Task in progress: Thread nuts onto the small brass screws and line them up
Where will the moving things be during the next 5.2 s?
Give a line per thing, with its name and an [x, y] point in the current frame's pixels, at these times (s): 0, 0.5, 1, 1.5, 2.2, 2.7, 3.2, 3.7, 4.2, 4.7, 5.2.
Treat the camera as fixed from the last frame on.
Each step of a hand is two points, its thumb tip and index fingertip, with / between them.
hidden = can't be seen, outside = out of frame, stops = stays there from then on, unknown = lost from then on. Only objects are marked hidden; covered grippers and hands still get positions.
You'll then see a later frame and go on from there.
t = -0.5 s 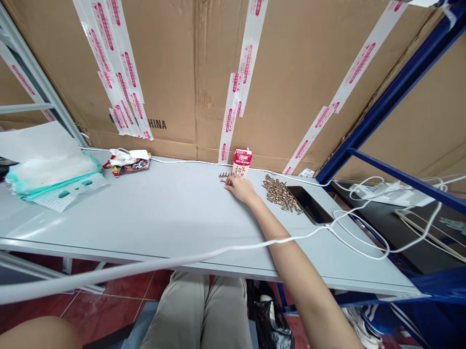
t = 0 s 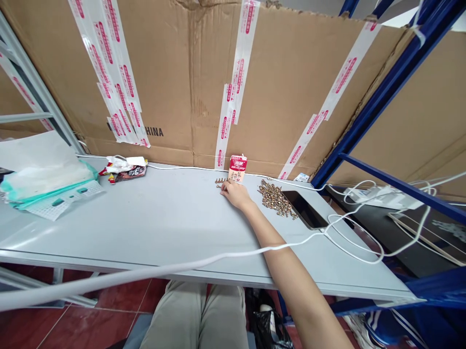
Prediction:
right hand: [222, 192]/[223, 190] [224, 194]/[222, 192] [223, 194]/[222, 193] [216, 185]/[219, 185] [220, 182]/[222, 183] [218, 182]/[221, 183] [219, 179]/[219, 179] [222, 177]/[221, 186] [221, 179]/[220, 181] [225, 175]/[224, 185] [224, 176]/[223, 184]

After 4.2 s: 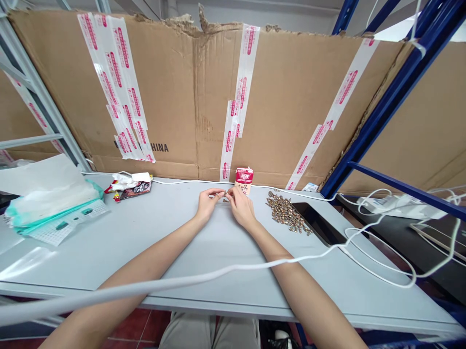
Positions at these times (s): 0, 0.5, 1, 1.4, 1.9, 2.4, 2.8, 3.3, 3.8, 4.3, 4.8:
left hand: [225, 192]/[225, 192] [229, 194]/[229, 191] [229, 194]/[229, 199] [229, 192]/[227, 200] [226, 195]/[227, 196] [227, 195]/[228, 203] [226, 198]/[227, 199] [227, 198]/[227, 200] [227, 197]/[227, 202] [228, 196]/[227, 190] [247, 219]/[251, 194]
right hand: [228, 194]/[227, 196] [233, 190]/[232, 200] [231, 190]/[231, 200] [232, 189]/[230, 199] [228, 193]/[226, 202] [229, 192]/[231, 201] [228, 192]/[226, 203] [227, 193]/[226, 203] [228, 193]/[226, 204] [260, 189]/[261, 197] [255, 172]/[246, 187]

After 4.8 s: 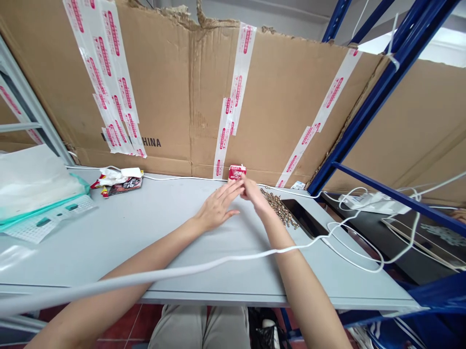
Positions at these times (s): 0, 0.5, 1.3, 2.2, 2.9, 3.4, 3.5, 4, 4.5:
small brass screw: hidden hidden hidden [232, 189] [230, 189] [228, 191] [227, 191] [227, 187] [222, 189]
left hand: [240, 214]/[244, 190] [233, 211]/[242, 192] [187, 188]/[199, 179] [199, 190]/[200, 194] [215, 187]/[218, 189] [234, 194]/[234, 194] [229, 190]/[229, 190] [224, 189]/[223, 186] [222, 190]/[222, 188]

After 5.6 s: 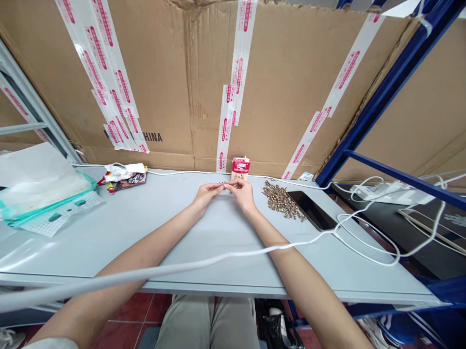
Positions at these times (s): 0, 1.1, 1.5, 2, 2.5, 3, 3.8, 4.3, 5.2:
left hand: [226, 187]/[226, 186] [226, 184]/[226, 183] [228, 186]/[228, 186] [225, 183]/[226, 184] [227, 185]/[225, 194] [228, 188]/[229, 189] [227, 187]/[226, 191] [225, 192]/[225, 194] [228, 191]/[228, 195]
right hand: [225, 184]/[227, 185] [227, 185]/[225, 188] [230, 186]/[228, 192] [229, 181]/[228, 193] [228, 185]/[226, 194] [229, 182]/[226, 191] [229, 183]/[226, 192] [226, 187]/[224, 197] [227, 187]/[227, 197]

